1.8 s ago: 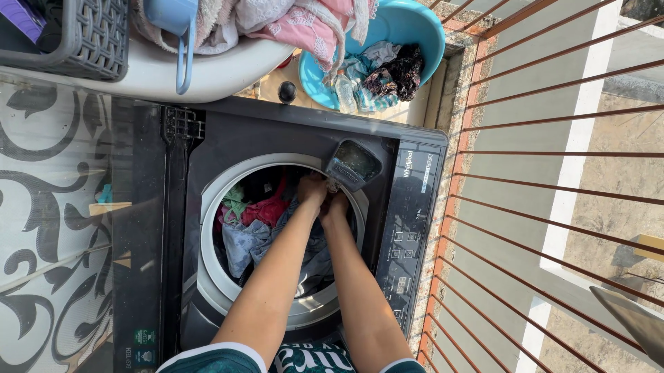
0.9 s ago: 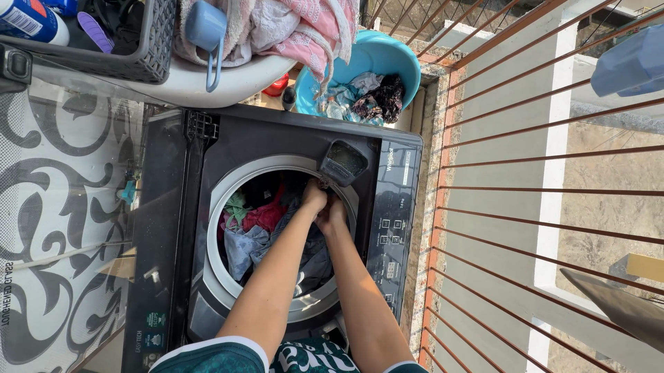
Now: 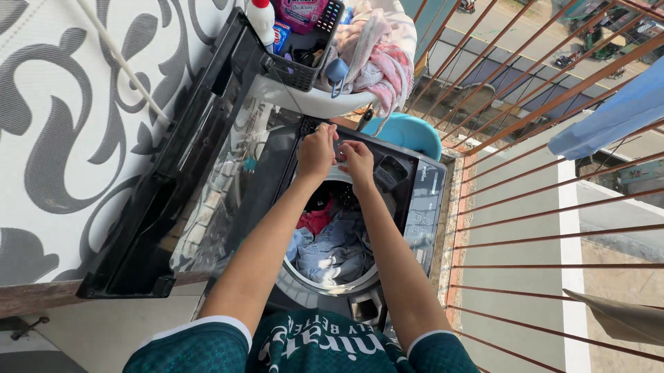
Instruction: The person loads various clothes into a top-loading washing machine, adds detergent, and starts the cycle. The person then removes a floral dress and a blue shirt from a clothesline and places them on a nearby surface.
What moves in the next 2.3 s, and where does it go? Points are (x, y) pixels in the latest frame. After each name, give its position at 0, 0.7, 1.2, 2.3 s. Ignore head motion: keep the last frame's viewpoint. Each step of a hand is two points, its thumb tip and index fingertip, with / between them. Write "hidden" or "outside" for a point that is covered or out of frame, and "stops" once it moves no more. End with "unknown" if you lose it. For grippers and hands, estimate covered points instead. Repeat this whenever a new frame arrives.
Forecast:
washing machine lid: (197, 171) (223, 189) (266, 203) (275, 182)
left hand: (334, 133)/(332, 145) (206, 57)/(181, 67) (302, 142)/(283, 139) (394, 226)/(376, 220)
right hand: (345, 147)/(344, 144) (148, 143)/(135, 99) (276, 177)/(266, 158) (529, 333)/(555, 322)

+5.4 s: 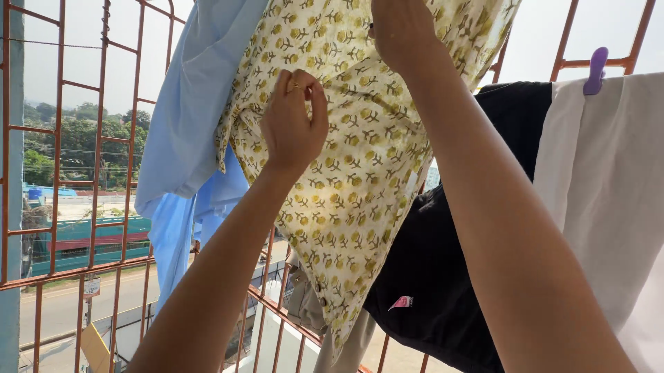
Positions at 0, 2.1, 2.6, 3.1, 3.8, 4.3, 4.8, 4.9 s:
yellow floral dress: (342, 155) (344, 148) (231, 184) (175, 217) (116, 214) (70, 243) outside outside
green clothespin: hidden hidden hidden hidden (24, 295) (53, 334) (77, 366) (108, 321)
left hand: (319, 92)/(315, 94) (261, 80)/(253, 60) (74, 87)/(50, 95) (18, 160)/outside outside/(7, 196) (40, 254)/(49, 234) (64, 245)/(64, 232) outside

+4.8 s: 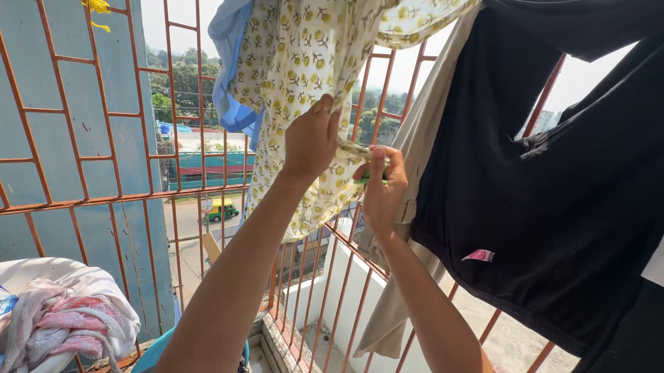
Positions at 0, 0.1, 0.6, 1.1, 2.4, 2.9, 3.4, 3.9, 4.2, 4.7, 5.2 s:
yellow floral dress: (306, 98) (299, 118) (299, 114) (303, 122) (319, 104) (348, 69) (399, 52) (467, 23) (458, 2) outside outside
light blue shirt: (230, 67) (230, 67) (230, 67) (230, 67) (230, 67) (230, 67) (230, 67) (372, 49) (361, 36) (360, 22) (357, 13)
green clothespin: (371, 178) (375, 157) (327, 129) (305, 217) hidden outside outside outside outside outside outside
left hand: (336, 112)/(330, 106) (288, 140)/(285, 137) (295, 201)/(285, 187) (285, 195)/(282, 186) (330, 143)/(314, 153) outside outside outside outside outside outside
right hand: (373, 150)/(369, 150) (388, 128)/(395, 124) (312, 122)/(311, 127) (294, 218)/(296, 209) (343, 64)/(334, 30) outside outside outside outside outside outside

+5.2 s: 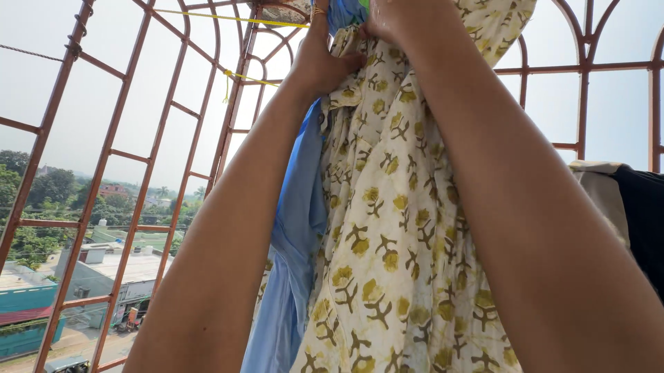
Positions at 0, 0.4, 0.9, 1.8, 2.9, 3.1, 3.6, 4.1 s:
yellow floral dress: (399, 218) (402, 194) (409, 182) (412, 169) (410, 191) (416, 189) (381, 190) (303, 359)
light blue shirt: (294, 228) (286, 227) (285, 219) (304, 182) (320, 183) (317, 181) (295, 198) outside
green clothespin: (364, 4) outside outside outside outside outside (401, 82) (403, 175)
green clothespin: hidden hidden hidden (363, 14) (363, 14) (369, 16) (372, 93) (374, 164)
left hand: (362, 61)/outside (357, 59)/outside (366, 54)/outside (359, 28)/outside (349, 29)/(343, 12) (354, 30)/(354, 26) (372, 74)/(319, 6) (338, 239)/(330, 232)
right hand: (368, 32)/(392, 7) (355, 25)/outside outside outside outside/(383, 21) outside/(382, 20) outside (393, 158)/(369, 151)

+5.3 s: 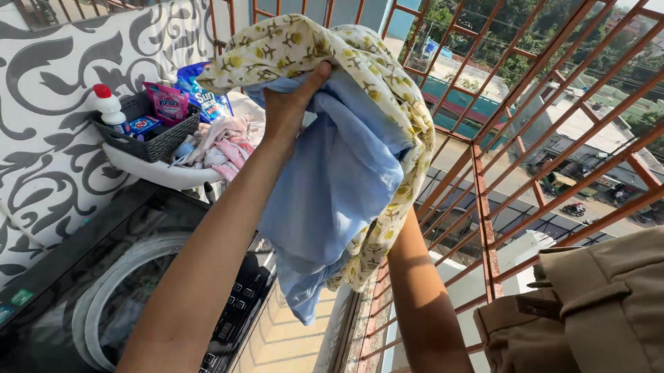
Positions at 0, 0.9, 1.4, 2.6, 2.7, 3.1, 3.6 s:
yellow floral dress: (379, 104) (166, 164) (178, 210) (165, 138) (161, 150) (91, 177) outside
light blue shirt: (327, 186) (156, 199) (168, 255) (143, 178) (138, 186) (43, 222) outside
green clothespin: hidden (208, 110) (186, 91) hidden hidden hidden hidden
green clothespin: hidden (205, 116) (176, 108) hidden hidden hidden hidden
left hand: (321, 80)/(300, 70) (119, 154)/(126, 148) (138, 207)/(146, 202) (97, 112)/(106, 101) (80, 108)/(92, 96) outside/(6, 128) outside
right hand: (368, 146)/(363, 142) (196, 114)/(207, 112) (171, 94)/(177, 105) (218, 185)/(208, 178) (213, 206)/(205, 200) (169, 227)/(169, 222) (28, 186)/(28, 187)

